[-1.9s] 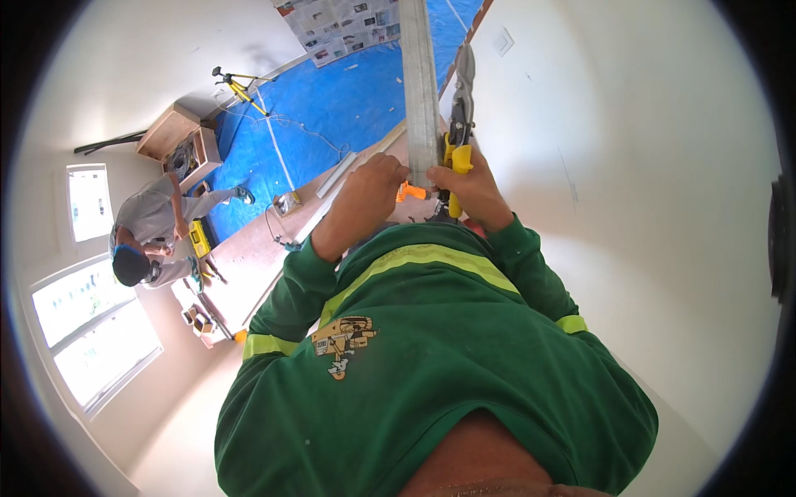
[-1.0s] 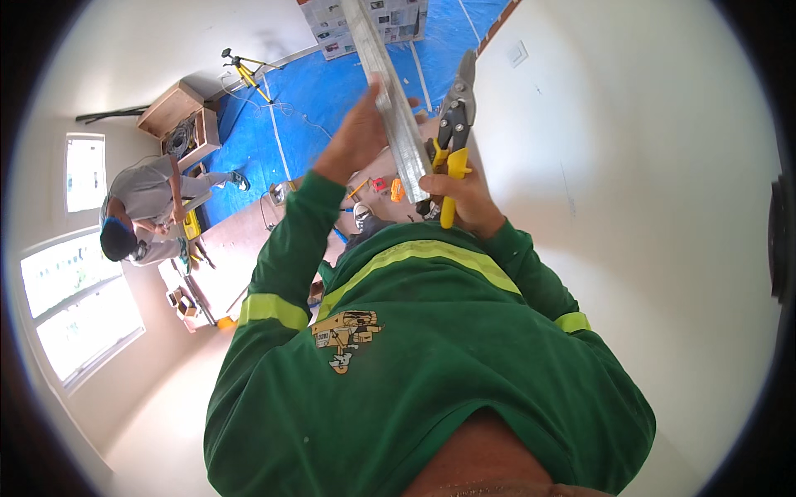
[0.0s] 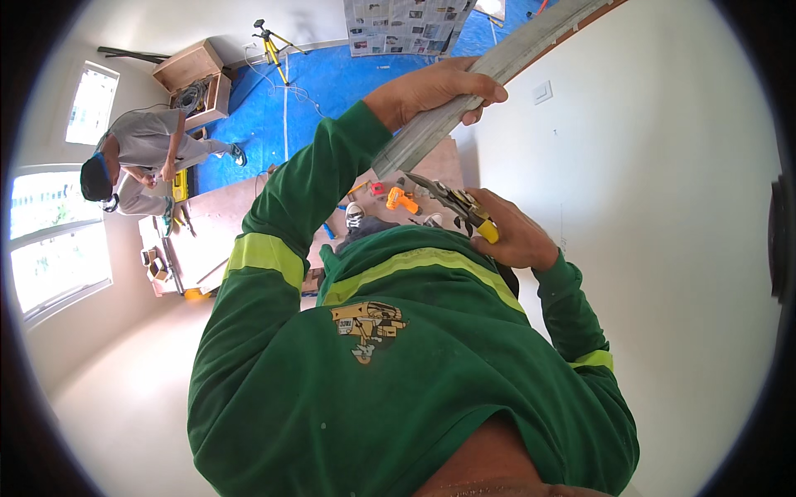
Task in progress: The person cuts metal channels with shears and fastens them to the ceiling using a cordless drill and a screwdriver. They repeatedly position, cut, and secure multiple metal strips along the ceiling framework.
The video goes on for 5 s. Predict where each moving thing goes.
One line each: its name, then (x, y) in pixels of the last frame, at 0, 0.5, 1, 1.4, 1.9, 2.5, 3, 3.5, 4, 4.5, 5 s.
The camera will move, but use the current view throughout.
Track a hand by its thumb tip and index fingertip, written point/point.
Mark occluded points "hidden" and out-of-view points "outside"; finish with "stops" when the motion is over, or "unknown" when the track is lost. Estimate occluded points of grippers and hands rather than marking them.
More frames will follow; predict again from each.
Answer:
short metal channel: (491, 70) (498, 80) (502, 85) (509, 81) (515, 95) (505, 95) (472, 49) outside outside outside outside
yellow-handled tin snips: (463, 206) (465, 207) (466, 204) (465, 202) (466, 210) (469, 219) (479, 206) (465, 156) (455, 158) (457, 159) (462, 155)
left hand: (506, 98)/(497, 94) (515, 106)/(513, 99) (515, 110)/(516, 105) (518, 107)/(518, 102) (529, 122)/(521, 116) (525, 127)/(516, 115) (496, 78)/(477, 46) outside outside outside outside
right hand: (476, 240)/(466, 192) (475, 242)/(468, 192) (477, 244)/(469, 193) (476, 243)/(468, 191) (472, 246)/(472, 214) (472, 251)/(468, 222) (487, 238)/(489, 216) (451, 203)/(455, 187) (442, 204)/(443, 186) (441, 204)/(442, 188) (448, 197)/(455, 190)

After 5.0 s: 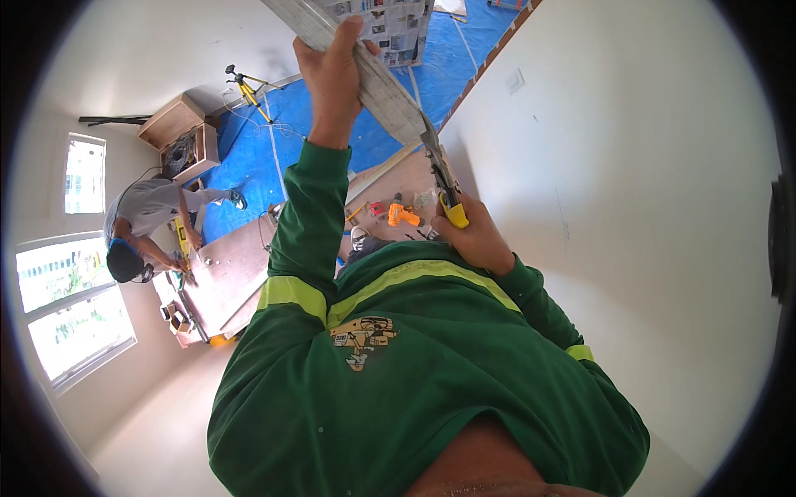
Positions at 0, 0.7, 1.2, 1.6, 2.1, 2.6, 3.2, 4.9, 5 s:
short metal channel: (331, 35) (330, 62) (357, 55) (368, 89) (302, 129) (356, 228) (338, 232) (430, 86) (438, 88)
yellow-handled tin snips: (443, 176) (424, 127) (446, 121) (470, 141) (486, 253) (444, 230) (424, 188) stops
orange cordless drill: (402, 214) (402, 214) (402, 214) (402, 214) (402, 214) (402, 214) (402, 214) (539, 271) (539, 270)
left hand: (360, 19)/(342, 20) (371, 68)/(331, 53) (401, 68)/(354, 52) (390, 83)/(373, 67) (327, 137)/(307, 127) (362, 243)/(361, 239) (359, 252)/(354, 243) (442, 127)/(437, 115) (450, 128)/(446, 115)
right hand: (437, 219)/(443, 211) (400, 166)/(413, 151) (421, 156)/(436, 145) (458, 170)/(469, 158) (475, 257)/(478, 265) (435, 238)/(451, 234) (415, 221)/(421, 203) (506, 267)/(515, 258) (506, 261)/(516, 251)

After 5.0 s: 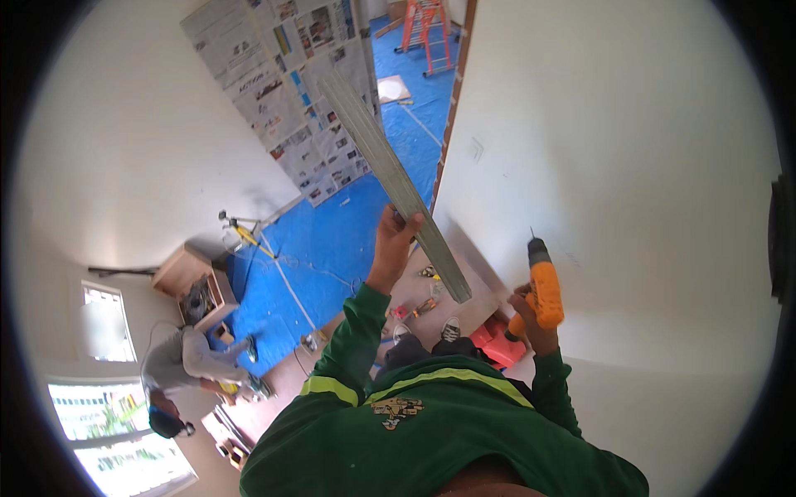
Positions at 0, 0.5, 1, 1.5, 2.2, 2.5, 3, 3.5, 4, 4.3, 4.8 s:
short metal channel: (398, 184) (472, 130) outside hidden hidden hidden hidden hidden hidden hidden hidden
orange cordless drill: (544, 292) (563, 286) (599, 321) (586, 352) (645, 387) (692, 461) hidden (717, 294) (686, 309) (701, 318) (683, 372)
left hand: (419, 212)/(413, 203) (480, 194)/(475, 172) unknown
right hand: (514, 299)/(520, 287) (531, 291)/(542, 273) (566, 296)/(579, 291) (558, 324)/(577, 318) (606, 316)/(639, 311) (662, 354)/(715, 339) (716, 342)/(758, 323) (642, 221)/(692, 191) (631, 256)/(653, 236) (645, 256)/(690, 235) (633, 296)/(678, 282)

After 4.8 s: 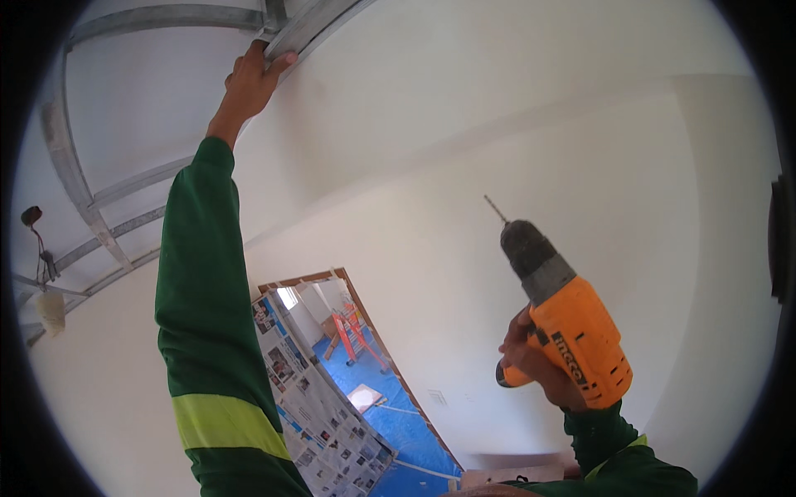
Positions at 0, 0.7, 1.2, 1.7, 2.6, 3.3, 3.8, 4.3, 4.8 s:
short metal channel: (281, 46) (286, 58) (287, 53) (387, 378) outside outside outside hidden hidden
orange cordless drill: (570, 331) (614, 326) (615, 318) (561, 380) outside outside outside hidden hidden
orange and black pliers: hidden hidden hidden hidden outside outside outside (461, 337) (410, 52)
left hand: (295, 53)/(264, 49) (312, 51)/(285, 63) (306, 53)/(280, 61) (336, 405)/(320, 375) outside outside outside (432, 431)/(429, 425) (253, 118)/(238, 99)
right hand: (509, 354)/(517, 325) (562, 345)/(574, 313) (564, 341)/(574, 312) (548, 412)/(547, 401) (530, 489)/(520, 492) outside outside (476, 360)/(482, 343) (436, 73)/(457, 56)

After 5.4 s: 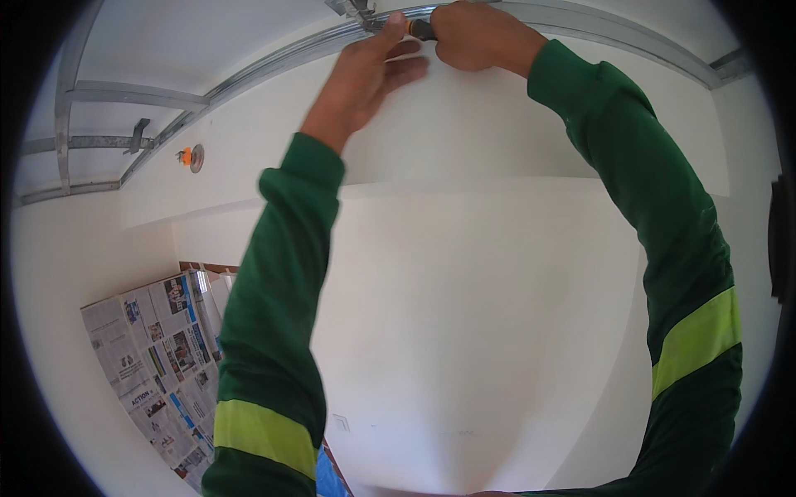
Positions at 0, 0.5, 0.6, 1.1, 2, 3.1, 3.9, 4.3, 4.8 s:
orange and black pliers: (415, 29) (397, 22) (397, 21) (405, 26) (432, 33) hidden (418, 46) (429, 446) outside
left hand: (391, 14)/(409, 36) (376, 13)/(400, 17) (374, 13)/(397, 17) (376, 12)/(404, 15) (403, 19)/(424, 22) (379, 13)/(405, 15) (394, 41)/(421, 50) (392, 455)/(405, 438) outside
right hand: (445, 45)/(451, 41) (422, 38)/(430, 32) (422, 39)/(433, 32) (434, 40)/(446, 32) (456, 48)/(484, 56) (444, 36)/(460, 35) (463, 55)/(465, 41) (458, 445)/(447, 435) outside

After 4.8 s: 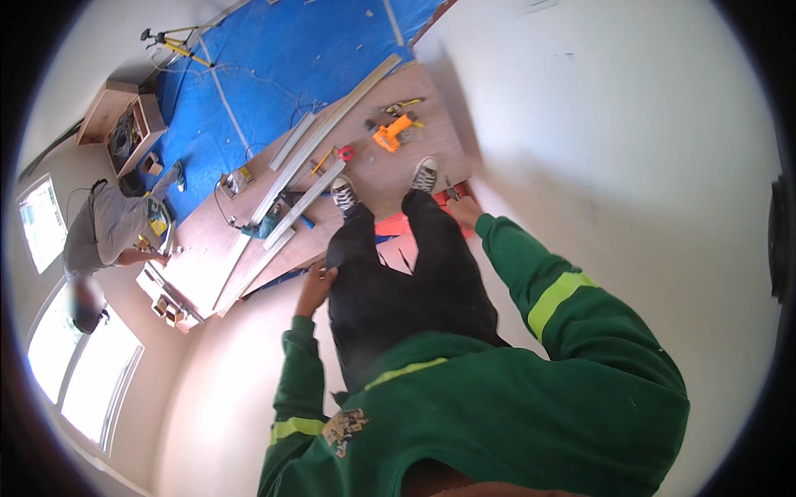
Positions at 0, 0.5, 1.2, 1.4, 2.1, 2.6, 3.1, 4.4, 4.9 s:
short metal channel: (306, 200) (306, 200) (313, 196) (318, 201) (321, 110) hidden hidden hidden hidden
orange cordless drill: (392, 132) (392, 132) (389, 135) (391, 138) (528, 245) (640, 489) outside (689, 448) (690, 446)
orange and black pliers: (453, 193) (355, 142) (348, 134) (348, 134) hidden hidden hidden hidden hidden
left hand: (336, 267)/(328, 259) (319, 216)/(304, 206) (319, 204)/(311, 190) (326, 211)/(316, 194) (331, 123)/(318, 73) unknown
right hand: (447, 201)/(453, 209) (366, 148)/(365, 141) (404, 135)/(389, 122) (403, 139)/(395, 128) (484, 242)/(497, 220) (650, 432)/(673, 432) (634, 491)/(646, 485) (701, 427)/(701, 424) (696, 431)/(695, 426)

